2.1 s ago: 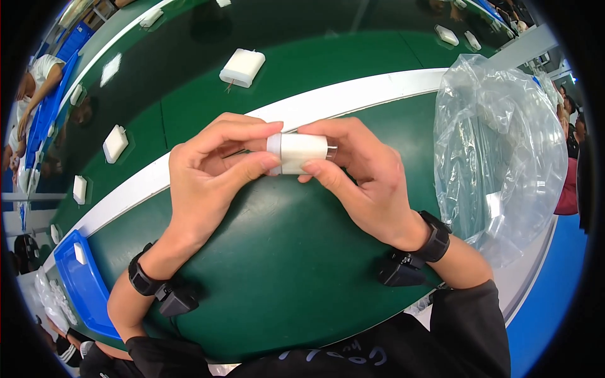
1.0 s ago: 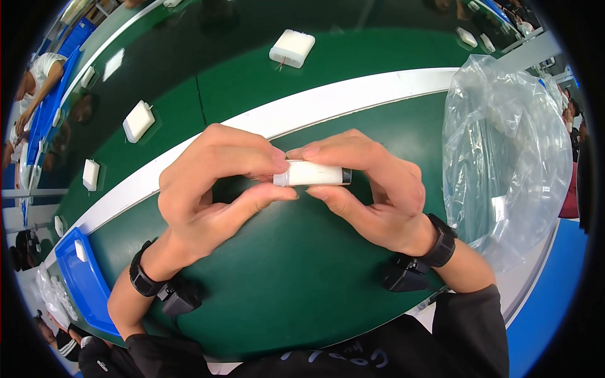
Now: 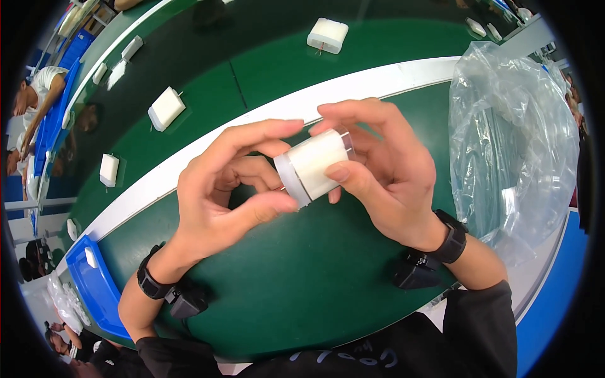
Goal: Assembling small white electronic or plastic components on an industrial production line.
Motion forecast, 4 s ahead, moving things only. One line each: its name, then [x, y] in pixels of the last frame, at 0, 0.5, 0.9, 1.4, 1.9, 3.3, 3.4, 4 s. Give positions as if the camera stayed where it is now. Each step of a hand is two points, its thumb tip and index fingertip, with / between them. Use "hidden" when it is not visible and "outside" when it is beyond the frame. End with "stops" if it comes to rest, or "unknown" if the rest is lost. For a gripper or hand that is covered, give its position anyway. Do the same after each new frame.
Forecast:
white charger in clear film: [311, 167] [278, 184] [250, 205] [232, 209] [220, 227] [152, 214] [153, 216] [147, 221]
left hand: [297, 204]/[287, 122] [265, 209]/[261, 118] [224, 217]/[256, 146] [226, 217]/[209, 177] [219, 231]/[204, 209] [181, 253]/[162, 156] [183, 253]/[163, 158] [182, 258]/[163, 165]
right hand: [330, 172]/[325, 108] [287, 232]/[275, 108] [277, 227]/[247, 156] [251, 224]/[239, 183] [234, 234]/[225, 204] [208, 231]/[173, 168] [207, 234]/[173, 170] [195, 236]/[174, 238]

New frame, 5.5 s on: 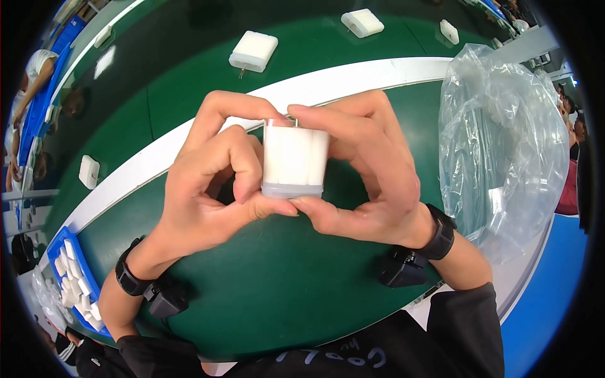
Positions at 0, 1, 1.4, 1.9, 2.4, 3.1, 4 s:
white charger in clear film: [295, 161] [262, 40] stops
white charger with grey cap: [89, 171] [89, 171] [89, 171] [89, 171] [89, 171] [103, 160] [151, 157]
clear plastic film sleeve: hidden hidden hidden hidden hidden [218, 157] [208, 149]
left hand: [289, 211]/[236, 196] [278, 258]/[287, 194] [318, 322]/[321, 264] [304, 324]/[325, 296] [257, 263]/[265, 266] [129, 154]/[103, 135] [174, 159]/[179, 132]
right hand: [296, 200]/[295, 110] [396, 6]/[352, 41] [99, 66]/[128, 85] [392, 84]/[373, 114] [471, 105]/[484, 92] [217, 149]/[212, 134] [212, 157]/[206, 117]

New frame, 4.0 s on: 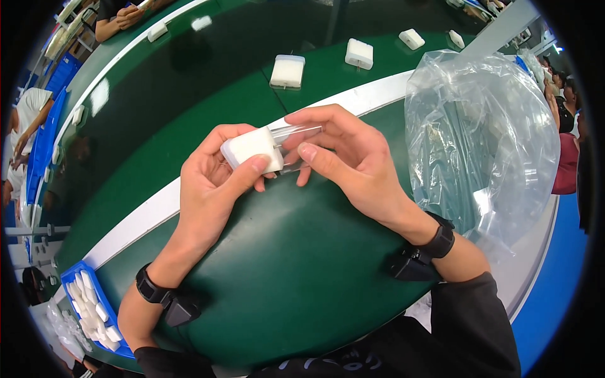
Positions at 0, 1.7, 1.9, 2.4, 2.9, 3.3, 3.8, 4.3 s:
white charger with grey cap: [251, 151] [283, 160] [286, 163] [280, 170] [276, 176] [286, 167] [269, 168] [278, 182]
clear plastic film sleeve: [298, 147] [296, 159] [298, 161] [292, 167] [290, 173] [313, 158] [297, 157] [302, 169]
left hand: [263, 155]/[259, 135] [269, 190]/[264, 135] [268, 189]/[265, 139] [258, 179]/[257, 154] [263, 186]/[261, 168] [285, 182]/[277, 154] [272, 166]/[274, 157] [274, 184]/[266, 176]
right hand: [305, 152]/[292, 123] [291, 185]/[291, 129] [301, 174]/[299, 127] [293, 178]/[288, 151] [293, 185]/[288, 162] [336, 151]/[325, 134] [324, 159]/[317, 137] [315, 170]/[304, 151]

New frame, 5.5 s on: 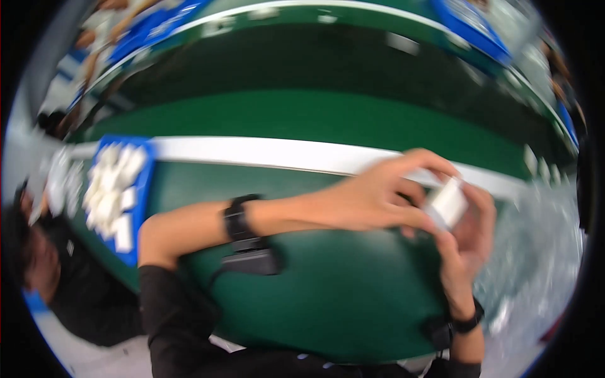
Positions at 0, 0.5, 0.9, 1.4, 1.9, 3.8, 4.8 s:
white charger with grey cap: [445, 204] [374, 230] [460, 196] [468, 190] [461, 197] [297, 169] [297, 169]
clear plastic film sleeve: [448, 200] [393, 219] [463, 193] [471, 187] [466, 195] [343, 151] [343, 151]
left hand: [430, 231]/[448, 177] [431, 245]/[444, 175] [414, 234]/[390, 204] [421, 228]/[442, 155] [424, 237]/[443, 170] [432, 179]/[421, 176] [377, 84]/[391, 118]
right hand: [438, 231]/[466, 184] [440, 223]/[462, 175] [423, 223]/[449, 175] [425, 222]/[452, 166] [419, 228]/[448, 176] [473, 250]/[478, 209] [367, 157]/[357, 121]

